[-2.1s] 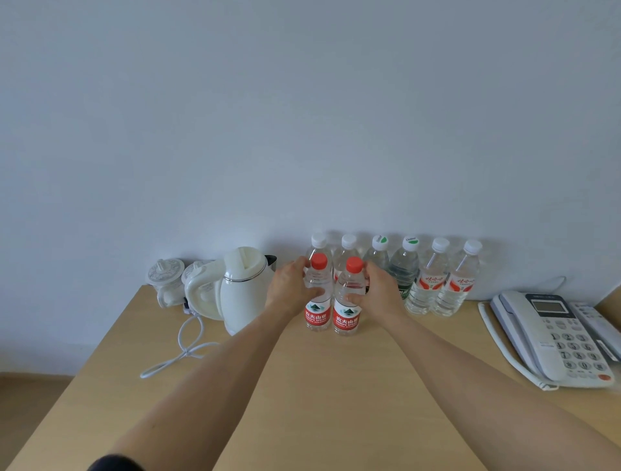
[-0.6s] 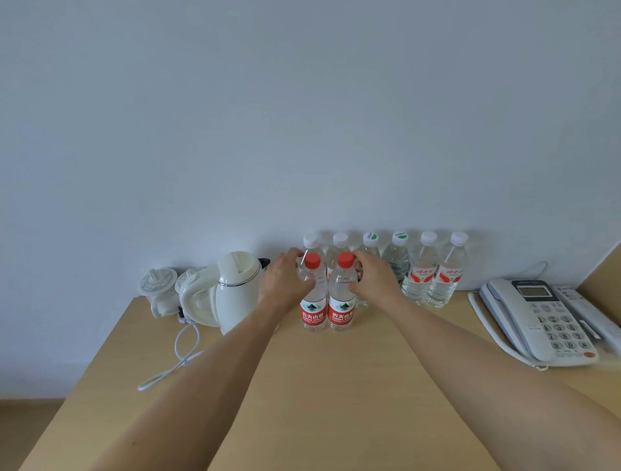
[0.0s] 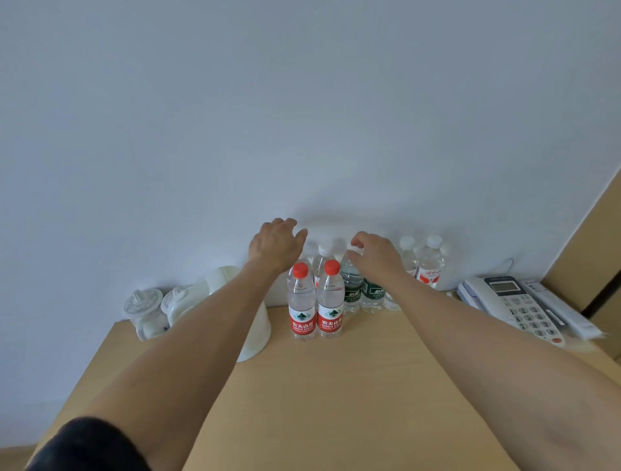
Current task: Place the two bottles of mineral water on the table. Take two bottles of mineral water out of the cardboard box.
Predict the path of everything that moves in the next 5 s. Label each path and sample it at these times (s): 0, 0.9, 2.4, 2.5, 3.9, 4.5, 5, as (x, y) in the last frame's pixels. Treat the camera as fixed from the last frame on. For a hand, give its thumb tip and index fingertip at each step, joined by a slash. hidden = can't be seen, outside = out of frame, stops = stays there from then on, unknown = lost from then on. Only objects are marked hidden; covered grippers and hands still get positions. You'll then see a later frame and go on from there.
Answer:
left hand: (301, 227)/(293, 220) (501, 265)/(490, 257) unknown
right hand: (349, 249)/(353, 242) (547, 287)/(556, 285) unknown

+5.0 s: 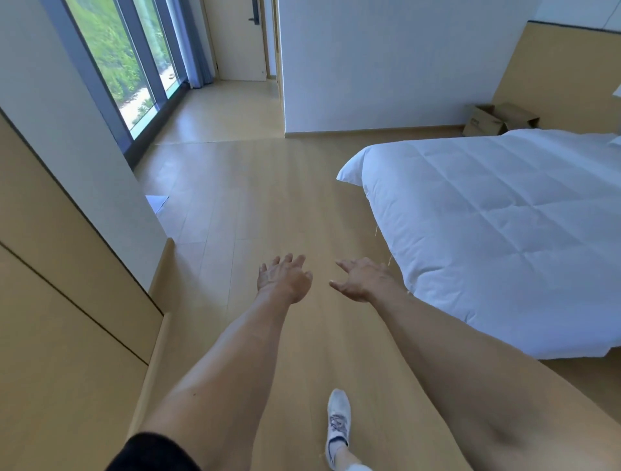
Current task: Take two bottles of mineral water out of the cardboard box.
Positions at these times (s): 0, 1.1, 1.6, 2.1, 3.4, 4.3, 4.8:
left hand: (308, 270)/(302, 255) (276, 144)/(276, 143) (273, 128)/(275, 128) (292, 106)/(294, 106) (324, 84)/(328, 86) (366, 73)/(369, 74) (386, 72)/(390, 72)
right hand: (330, 279)/(338, 258) (283, 148)/(290, 143) (285, 130)/(293, 127) (302, 109)/(308, 108) (329, 85)/(337, 86) (368, 78)/(375, 80) (388, 74)/(396, 77)

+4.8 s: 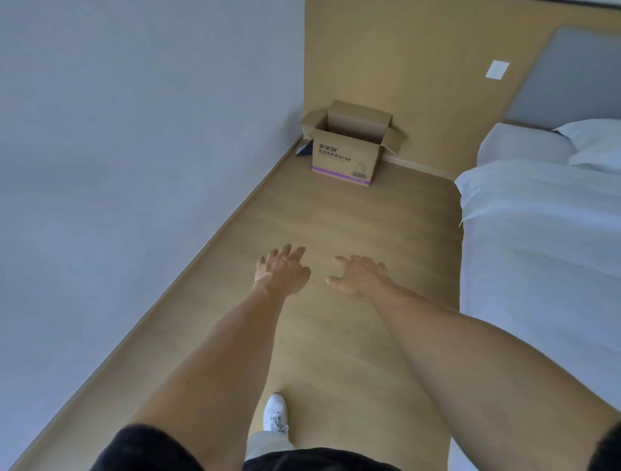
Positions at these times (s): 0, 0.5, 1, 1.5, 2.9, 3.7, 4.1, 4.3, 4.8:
left hand: (304, 266)/(302, 245) (302, 198)/(299, 185) (326, 145)/(324, 137) (337, 118)/(335, 114) (351, 78)/(351, 78) (339, 120)/(337, 121) (335, 130)/(334, 130) (334, 133)/(333, 133) (331, 136)/(330, 135)
right hand: (326, 275)/(337, 257) (318, 202)/(329, 193) (337, 152)/(344, 149) (346, 122)/(352, 119) (361, 79)/(365, 82) (350, 119)/(354, 123) (347, 135)/(351, 139) (345, 138)/(349, 142) (342, 143)/(347, 143)

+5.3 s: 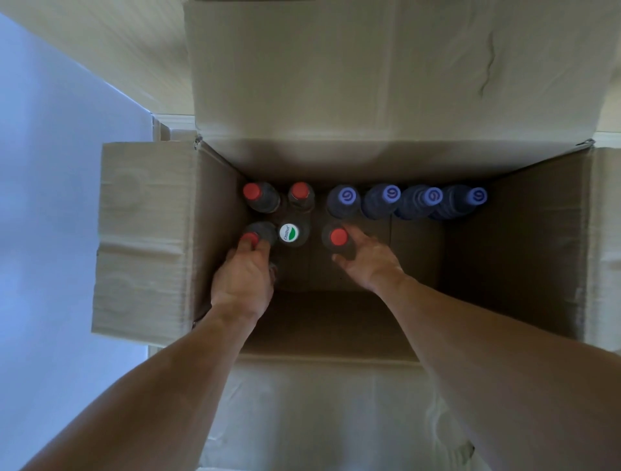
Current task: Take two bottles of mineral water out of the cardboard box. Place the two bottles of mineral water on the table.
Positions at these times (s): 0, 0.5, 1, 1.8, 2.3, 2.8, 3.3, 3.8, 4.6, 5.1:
red-capped water bottle with red label: (258, 235) (258, 235) (270, 238) (296, 266) (342, 253) (349, 246) (347, 252) (349, 250) (388, 198) (540, 161)
red-capped water bottle with red label: (337, 238) (337, 238) (346, 238) (407, 256) (419, 252) (412, 243) (399, 246) (403, 247) (563, 217) hidden
left hand: (272, 265)/(263, 237) (272, 260)/(265, 224) (256, 249)/(258, 242) (287, 270)/(282, 263) (341, 255)/(339, 251) (351, 248)/(350, 243) (355, 281)/(349, 232) (359, 274)/(352, 238) (477, 116)/(451, 166) unknown
right hand: (333, 253)/(342, 220) (330, 247)/(338, 214) (344, 247)/(347, 218) (401, 264)/(402, 233) (414, 261)/(415, 231) (406, 252)/(407, 223) (392, 263)/(392, 229) (390, 267)/(397, 235) (525, 134)/(494, 144) unknown

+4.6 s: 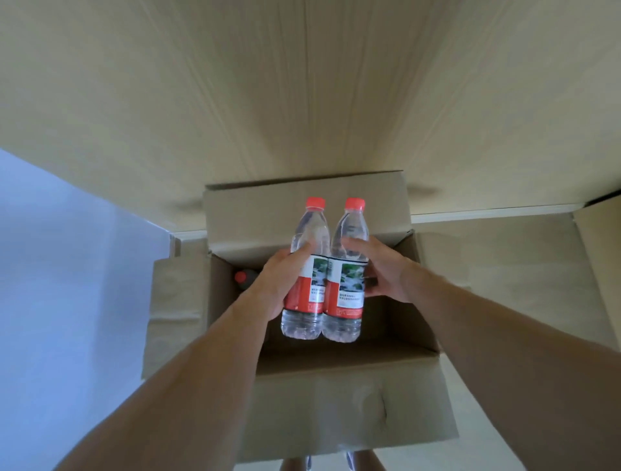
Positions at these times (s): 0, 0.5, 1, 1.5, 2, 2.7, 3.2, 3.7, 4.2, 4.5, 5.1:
red-capped water bottle with red label: (308, 272) (334, 257) (421, 226) outside hidden hidden hidden hidden hidden hidden hidden
red-capped water bottle with red label: (347, 273) (392, 260) (534, 257) outside hidden hidden hidden hidden hidden hidden hidden
left hand: (317, 241)/(322, 256) (352, 253)/(325, 240) (487, 238)/(429, 197) outside unknown
right hand: (336, 245)/(339, 245) (376, 246)/(377, 225) (498, 229)/(498, 206) outside unknown

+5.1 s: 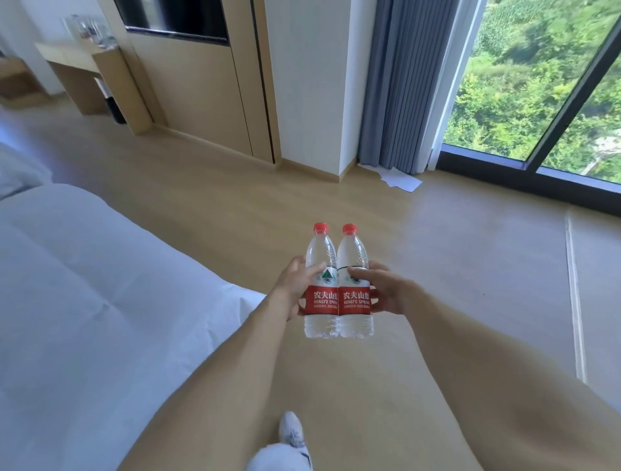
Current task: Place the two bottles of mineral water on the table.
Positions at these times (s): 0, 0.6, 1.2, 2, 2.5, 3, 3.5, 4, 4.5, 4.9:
red-capped water bottle with red label: (321, 282) (283, 182) (254, 144) (193, 123) (144, 113) (116, 103) (99, 91) (80, 85) (62, 81) (50, 72)
red-capped water bottle with red label: (353, 282) (306, 181) (270, 140) (206, 117) (157, 107) (129, 102) (110, 88) (92, 83) (74, 79) (62, 71)
left hand: (326, 265)/(319, 263) (286, 169)/(282, 171) (258, 134)/(251, 139) (192, 115)/(190, 121) (143, 105)/(142, 112) (115, 96)/(114, 103) (98, 84)/(94, 88) (79, 78)/(76, 82) (61, 75)/(57, 78) (49, 66)/(45, 70)
right hand: (345, 274)/(349, 273) (300, 175)/(304, 176) (265, 135)/(267, 138) (201, 112)/(201, 116) (152, 103)/(154, 108) (124, 97)/(126, 103) (105, 83)/(107, 89) (86, 79)/(90, 84) (68, 75)/(73, 80) (56, 67)/(60, 72)

